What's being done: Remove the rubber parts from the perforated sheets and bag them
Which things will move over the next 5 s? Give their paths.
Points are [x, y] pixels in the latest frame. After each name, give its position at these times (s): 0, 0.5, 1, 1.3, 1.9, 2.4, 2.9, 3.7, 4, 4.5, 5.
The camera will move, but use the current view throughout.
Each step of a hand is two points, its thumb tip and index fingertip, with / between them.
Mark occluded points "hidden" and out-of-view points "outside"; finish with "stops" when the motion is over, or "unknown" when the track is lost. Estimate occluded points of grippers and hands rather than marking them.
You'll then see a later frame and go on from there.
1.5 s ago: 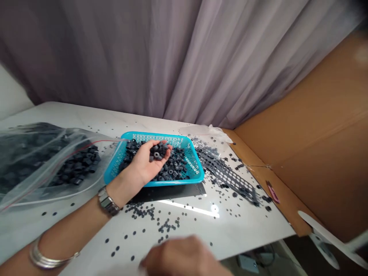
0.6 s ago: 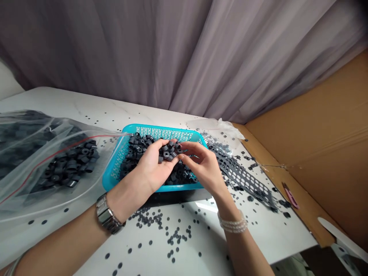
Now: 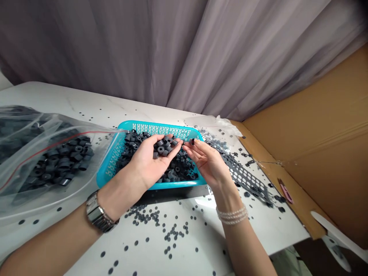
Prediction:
handful of black rubber rings: [165, 146] [168, 151] [167, 150] [165, 148] [164, 147] [171, 153] [168, 150] stops
left hand: [164, 136]/[163, 131] [169, 140]/[169, 136] [168, 139]/[168, 134] [167, 137]/[167, 132] [166, 136]/[169, 132] [175, 141]/[179, 138] [173, 139]/[174, 133] [171, 139]/[175, 132] [171, 137]/[175, 130] [171, 138]/[174, 132] [173, 138]/[178, 134]
right hand: [195, 141]/[193, 141] [184, 147]/[184, 140] [184, 150]/[182, 146] [203, 143]/[200, 145] [189, 145]/[188, 149] [187, 146]/[183, 145] [206, 144]/[196, 144] [182, 149]/[179, 146] [186, 147]/[180, 144] [185, 147]/[183, 145] [195, 143]/[190, 142]

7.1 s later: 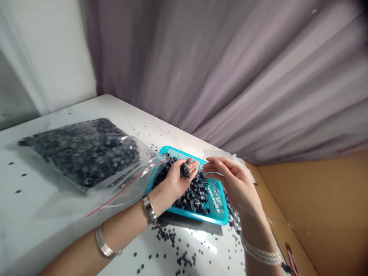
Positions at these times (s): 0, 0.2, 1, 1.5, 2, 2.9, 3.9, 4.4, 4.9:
handful of black rubber rings: [186, 169] [188, 170] [191, 173] [195, 179] [194, 178] [193, 175] [196, 178] stops
left hand: [188, 158]/[190, 154] [191, 161]/[194, 157] [193, 165]/[196, 162] [198, 175]/[198, 167] unknown
right hand: [214, 160]/[205, 161] [199, 177]/[198, 172] [203, 177]/[200, 172] [205, 179]/[205, 172] [204, 179]/[204, 174] [208, 180]/[208, 174] [208, 177]/[204, 175] [211, 176]/[208, 179] [210, 179]/[208, 180]

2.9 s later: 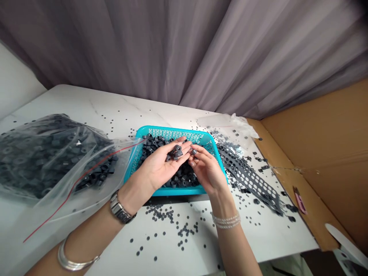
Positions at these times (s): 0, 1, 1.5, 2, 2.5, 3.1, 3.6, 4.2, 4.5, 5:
left hand: [179, 142]/[182, 136] [182, 153]/[183, 134] [182, 151]/[183, 136] [181, 150]/[183, 136] [184, 149]/[185, 135] [184, 150]/[189, 135] [183, 147]/[186, 135] [175, 140]/[183, 134] stops
right hand: [194, 153]/[194, 146] [191, 150]/[187, 149] [196, 147]/[193, 151] [195, 152]/[193, 153] [196, 149]/[194, 148] [184, 157]/[186, 149] [209, 149]/[199, 154] [187, 153]/[186, 152] [185, 155]/[186, 151] [198, 152]/[193, 151]

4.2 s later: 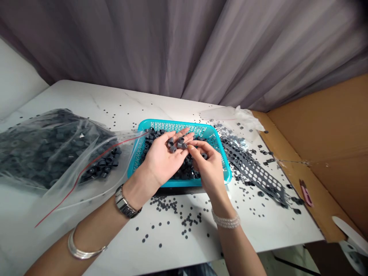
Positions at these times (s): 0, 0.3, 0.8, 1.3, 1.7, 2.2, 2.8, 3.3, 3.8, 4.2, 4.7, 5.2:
left hand: [177, 132]/[185, 126] [178, 133]/[187, 126] [179, 134]/[186, 127] [179, 135]/[186, 128] [178, 134]/[188, 128] [180, 132]/[189, 126] [188, 141]/[191, 128] [185, 136]/[192, 128] [183, 135]/[191, 130] [185, 137]/[192, 131] [186, 137]/[193, 131] [183, 135]/[192, 129]
right hand: [190, 145]/[188, 145] [188, 147]/[188, 143] [201, 144]/[196, 143] [211, 143]/[209, 147] [211, 139]/[212, 152] [200, 144]/[197, 143] [197, 145]/[198, 147] [200, 142]/[198, 138] [209, 139]/[206, 146] [205, 139]/[198, 142] [194, 146]/[192, 144] [192, 146]/[189, 144]

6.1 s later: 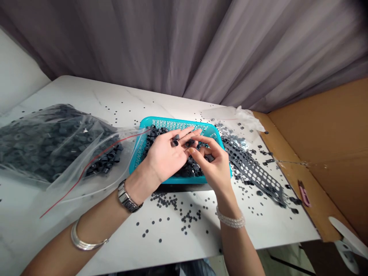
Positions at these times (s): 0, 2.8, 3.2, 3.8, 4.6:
handful of black rubber rings: hidden hidden hidden [183, 149] [174, 142]
right hand: [192, 148]/[192, 140] [86, 140]/[87, 146] [181, 148]/[181, 132] [181, 153]/[173, 145] [180, 146]/[166, 135]

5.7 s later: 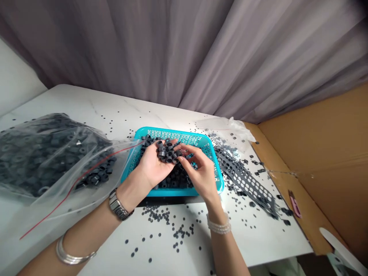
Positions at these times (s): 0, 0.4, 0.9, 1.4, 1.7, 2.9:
right hand: [183, 157]/[181, 148] [193, 153]/[190, 149] [189, 155]/[188, 149] [200, 153]/[196, 149] [189, 156]/[186, 151] [178, 167]/[179, 160]

